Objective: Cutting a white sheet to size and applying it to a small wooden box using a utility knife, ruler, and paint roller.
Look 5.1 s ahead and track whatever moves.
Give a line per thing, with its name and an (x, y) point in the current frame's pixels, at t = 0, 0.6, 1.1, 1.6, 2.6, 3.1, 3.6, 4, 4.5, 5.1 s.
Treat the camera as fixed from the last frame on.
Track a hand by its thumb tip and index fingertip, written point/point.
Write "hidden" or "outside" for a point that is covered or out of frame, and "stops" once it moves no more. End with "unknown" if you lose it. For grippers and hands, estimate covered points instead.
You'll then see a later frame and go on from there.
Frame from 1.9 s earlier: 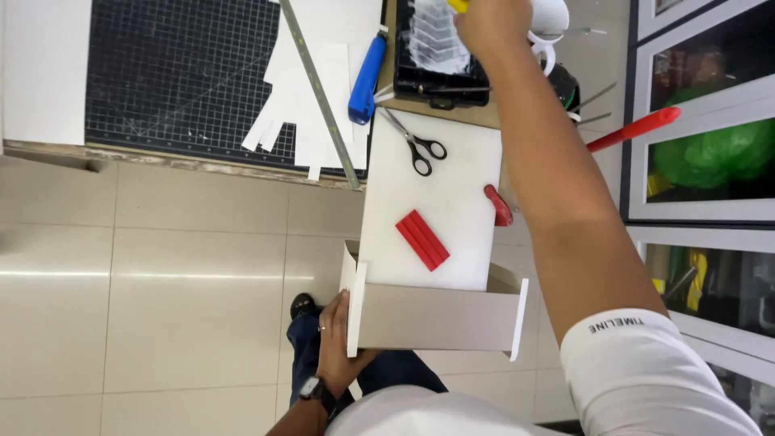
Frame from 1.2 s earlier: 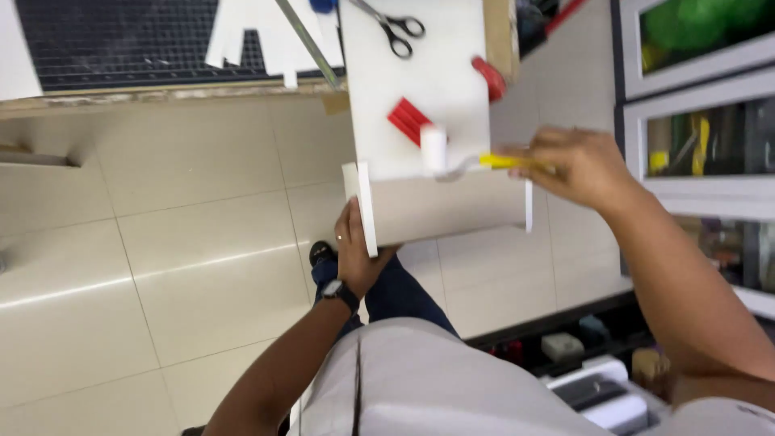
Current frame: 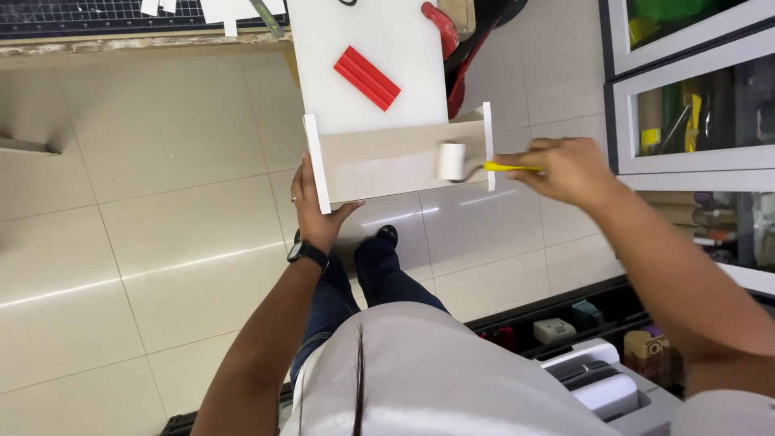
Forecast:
small paint roller with yellow handle: (487, 167) (443, 150) (424, 149) (377, 159) (348, 162) (360, 185) (391, 192) (368, 197) (492, 179) (519, 174)
right hand: (504, 174)/(490, 163) (470, 159)/(458, 151) (453, 155)/(448, 150) (410, 163)/(398, 156) (381, 169)/(368, 160) (386, 195)/(377, 187) (410, 198)/(400, 194) (393, 203)/(385, 197) (516, 189)/(504, 173) (542, 180)/(530, 170)

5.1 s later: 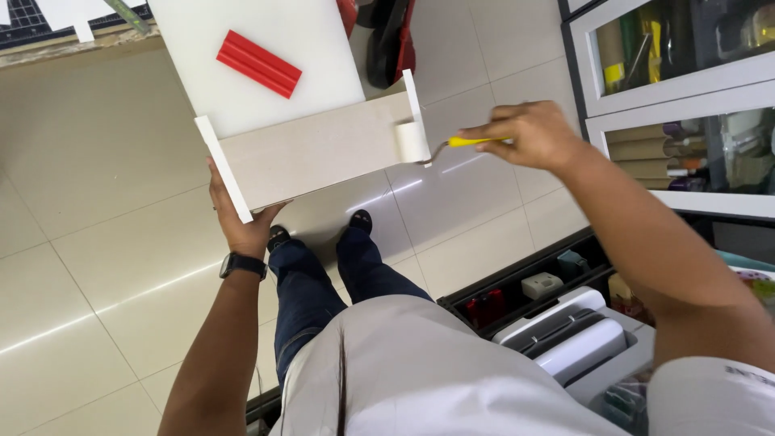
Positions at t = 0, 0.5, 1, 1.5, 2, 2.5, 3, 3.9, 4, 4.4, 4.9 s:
small paint roller with yellow handle: (449, 142) (493, 124) (452, 122) (429, 113) (446, 105) (459, 105) (495, 129) (438, 154) (440, 171) (412, 141) (323, 222)
right hand: (475, 145)/(459, 136) (513, 131)/(500, 120) (479, 124)/(468, 118) (452, 120)/(441, 115) (459, 110)/(446, 101) (483, 111)/(470, 102) (507, 155)/(504, 133) (451, 185)/(451, 165) (450, 192)/(451, 172) (424, 167)/(427, 147) (340, 241)/(342, 218)

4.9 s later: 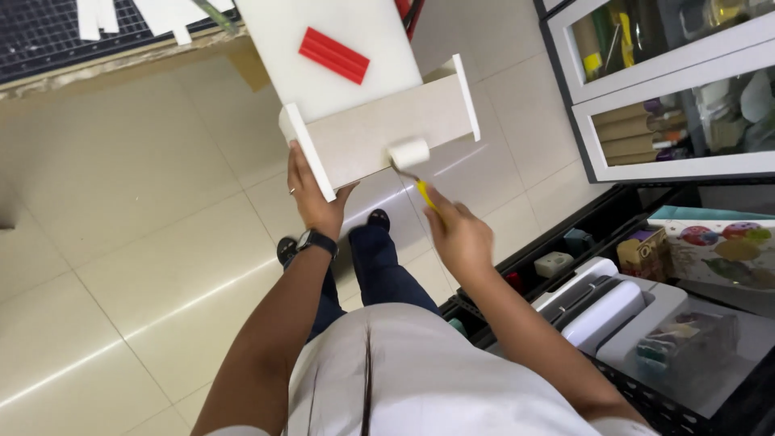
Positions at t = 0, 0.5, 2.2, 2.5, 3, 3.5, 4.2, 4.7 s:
small paint roller with yellow handle: (420, 183) (404, 186) outside hidden hidden hidden hidden hidden
left hand: (355, 179)/(291, 140) (352, 180)/(291, 138) (288, 148)/(282, 126) (285, 130)/(287, 114) (306, 163)/(306, 145) (351, 211)/(295, 187) (367, 174)/(283, 165) (373, 170)/(282, 167)
right hand: (426, 204)/(427, 183) (415, 219)/(416, 201) unknown

